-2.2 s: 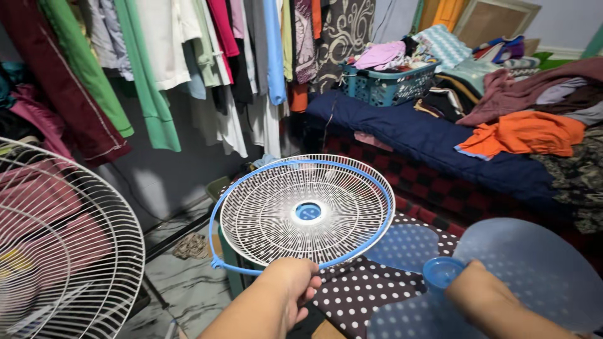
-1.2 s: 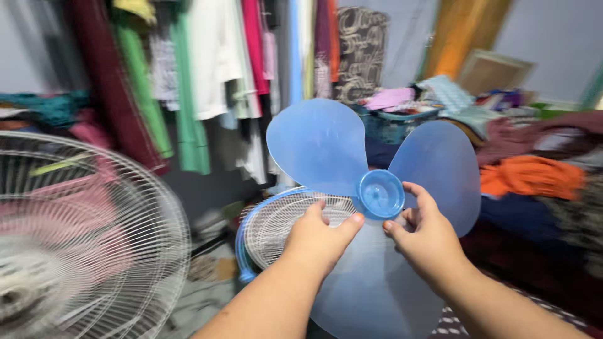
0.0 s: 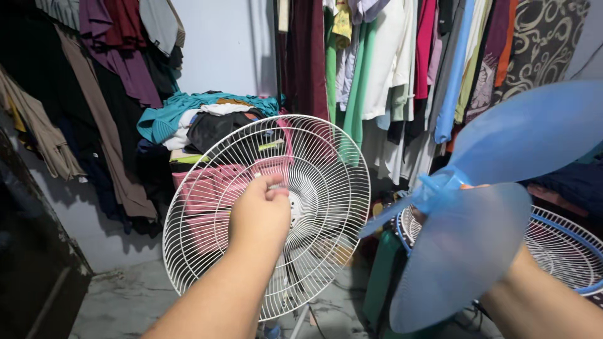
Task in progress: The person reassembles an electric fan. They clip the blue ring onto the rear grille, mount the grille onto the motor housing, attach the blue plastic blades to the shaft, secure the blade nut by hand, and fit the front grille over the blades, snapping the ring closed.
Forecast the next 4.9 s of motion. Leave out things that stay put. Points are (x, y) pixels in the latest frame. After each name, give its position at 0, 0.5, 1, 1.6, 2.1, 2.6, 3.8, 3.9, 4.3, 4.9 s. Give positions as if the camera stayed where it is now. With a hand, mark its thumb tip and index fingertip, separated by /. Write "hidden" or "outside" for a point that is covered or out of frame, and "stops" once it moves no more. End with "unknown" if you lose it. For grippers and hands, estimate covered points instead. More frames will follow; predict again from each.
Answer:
blue three-blade fan propeller: (441, 191) (419, 210) (372, 224) (334, 236) (317, 236) (314, 237) (308, 243) (306, 240) (314, 243) (316, 235)
white pedestal fan with rear grille: (283, 209) (269, 216) (269, 220) (242, 223) (261, 215) (255, 224) (271, 223) (272, 224) (297, 233) (303, 226)
left hand: (282, 194)/(281, 181) (273, 247)/(269, 232) (213, 250)/(212, 235) (174, 209)/(142, 171) (177, 159)/(202, 170) (205, 196)/(212, 167) (219, 165)/(232, 171) (236, 180)/(246, 173) (256, 204)/(267, 197) (267, 215)/(271, 195)
right hand: (457, 195)/(444, 193) (436, 204)/(421, 205) (388, 223)/(377, 226) (335, 245)/(341, 232) (303, 250)/(334, 230) (302, 258)/(336, 225) (302, 262)/(331, 229) (300, 266)/(328, 229) (308, 266)/(331, 226) (307, 253)/(326, 219)

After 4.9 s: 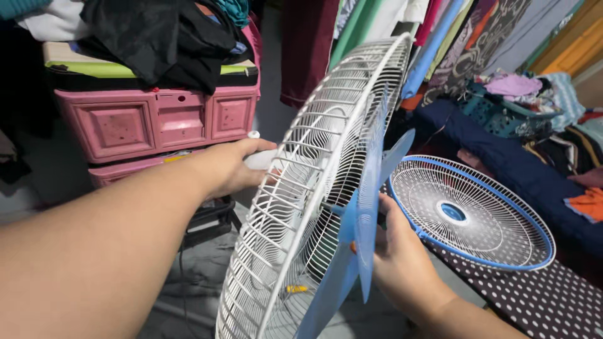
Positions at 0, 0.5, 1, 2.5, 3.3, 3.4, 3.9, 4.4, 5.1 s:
blue three-blade fan propeller: (358, 217) (358, 219) (360, 224) (356, 224) (358, 224) (359, 225) (358, 230) (361, 229) (352, 219)
white pedestal fan with rear grille: (311, 193) (315, 194) (312, 200) (298, 197) (299, 199) (300, 197) (293, 194) (300, 193) (306, 192)
left hand: (278, 182)/(273, 150) (277, 185)/(274, 152) (280, 186)/(276, 156) (224, 76)/(259, 118) (228, 98)/(250, 126) (226, 100)/(246, 126) (240, 132)/(261, 145) (250, 144)/(270, 150) (266, 140)/(278, 151)
right hand: (351, 240)/(367, 196) (361, 244)/(373, 195) (357, 247)/(376, 203) (381, 200)/(348, 234) (384, 200)/(350, 235) (383, 200)/(350, 236) (380, 204)/(351, 236) (371, 231)/(361, 224) (342, 236)/(359, 200)

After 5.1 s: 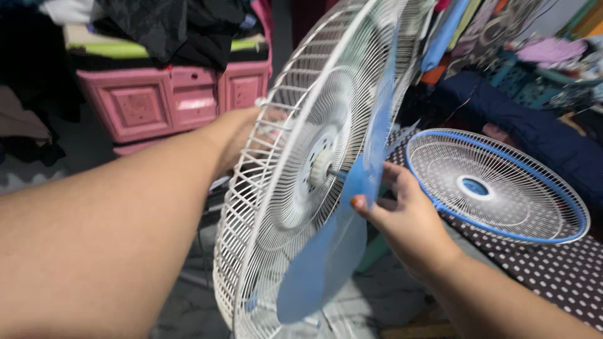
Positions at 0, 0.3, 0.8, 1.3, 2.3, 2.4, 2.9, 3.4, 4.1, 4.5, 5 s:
blue three-blade fan propeller: (362, 185) (353, 182) (348, 179) (342, 188) (351, 184) (351, 188) (358, 189) (359, 191) (354, 185) (344, 180) (351, 191)
white pedestal fan with rear grille: (319, 165) (320, 167) (319, 168) (313, 172) (313, 169) (313, 171) (320, 175) (323, 176) (324, 165) (312, 156) (287, 148)
left hand: (278, 113)/(290, 125) (285, 145)/(291, 132) (277, 147)/(283, 132) (275, 110)/(289, 120) (271, 108)/(285, 116) (270, 107)/(285, 116) (272, 113)/(286, 121) (276, 118)/(291, 126) (278, 114)/(289, 124) (263, 99)/(273, 106) outside
right hand: (351, 198)/(369, 167) (348, 203)/(370, 171) (348, 213)/(372, 162) (344, 228)/(364, 175) (345, 224)/(370, 165) (344, 226)/(372, 164) (347, 214)/(372, 190) (359, 193)/(361, 205) (353, 179)/(350, 199) (362, 187)/(355, 201) (434, 235)/(430, 230)

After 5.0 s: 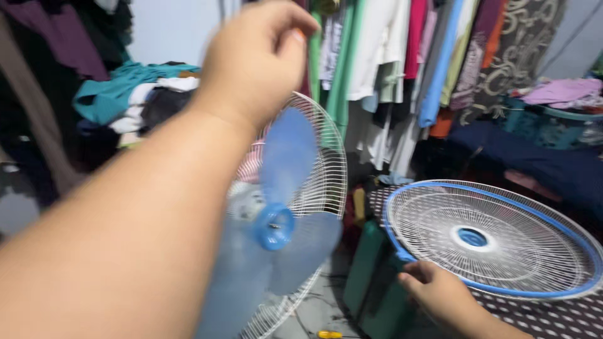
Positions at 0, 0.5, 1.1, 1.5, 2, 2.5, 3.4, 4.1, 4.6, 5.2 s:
blue three-blade fan propeller: (274, 226) (274, 226) (274, 226) (274, 226) (281, 216) (284, 214) (283, 216) (282, 217) (275, 218) (273, 220)
white blade nut: hidden hidden hidden (593, 286) (316, 213) (288, 214) (286, 214) (286, 217) (278, 216) (275, 220)
left hand: (297, 35)/(307, 28) (576, 288)/(589, 282) outside (504, 232)/(516, 226) (260, 188)/(250, 179) (271, 218)/(262, 208) (274, 223)/(257, 215) (274, 226)/(258, 219) (267, 228)/(249, 220) (264, 230)/(246, 219)
right hand: (403, 279)/(406, 275) outside outside (584, 294)/(591, 274) (312, 219)/(316, 209) (282, 220)/(290, 204) (283, 222)/(295, 202) (311, 224)/(304, 208) (309, 224)/(298, 212) (309, 232)/(292, 217)

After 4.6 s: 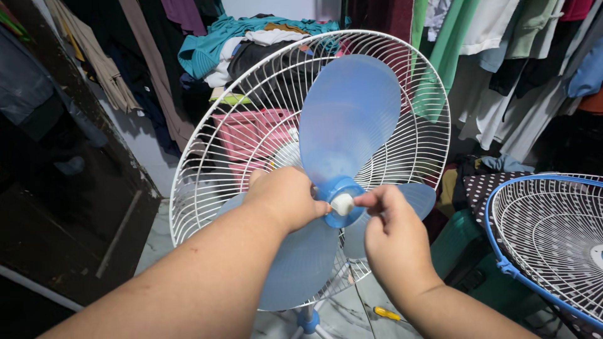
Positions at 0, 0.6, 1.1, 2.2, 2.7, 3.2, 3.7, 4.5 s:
blue three-blade fan propeller: (340, 202) (338, 205) (340, 206) (340, 206) (337, 206) (331, 204) stops
right hand: (378, 219)/(366, 202) (376, 229)/(358, 208) (363, 231)/(352, 214) (354, 215)/(349, 206) (354, 202)/(346, 223) (341, 204)/(354, 220) (343, 208)/(360, 220) (346, 199)/(348, 226)

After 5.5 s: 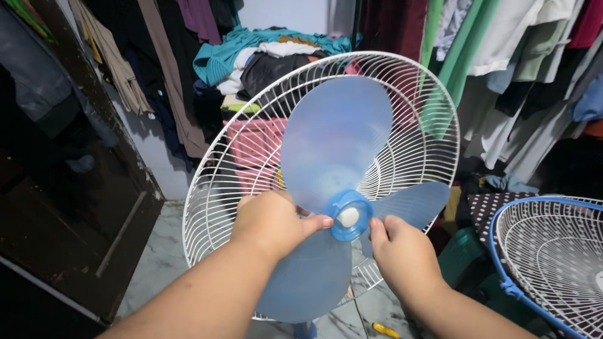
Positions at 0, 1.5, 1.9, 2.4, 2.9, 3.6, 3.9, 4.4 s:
blue three-blade fan propeller: (348, 214) (334, 217) (335, 212) (341, 223) (344, 221) stops
left hand: (330, 226)/(305, 213) (276, 142)/(274, 106) (280, 159)/(281, 109) (284, 209)/(282, 149) (304, 225)/(318, 172) (268, 219)/(238, 153) (280, 244)/(253, 178) (278, 255)/(250, 186)
right hand: (372, 223)/(380, 242) (407, 293)/(403, 259) (393, 337)/(380, 327) (384, 245)/(389, 201) (385, 239)/(381, 182) outside/(396, 332) (403, 289)/(398, 281) (392, 280)/(383, 263)

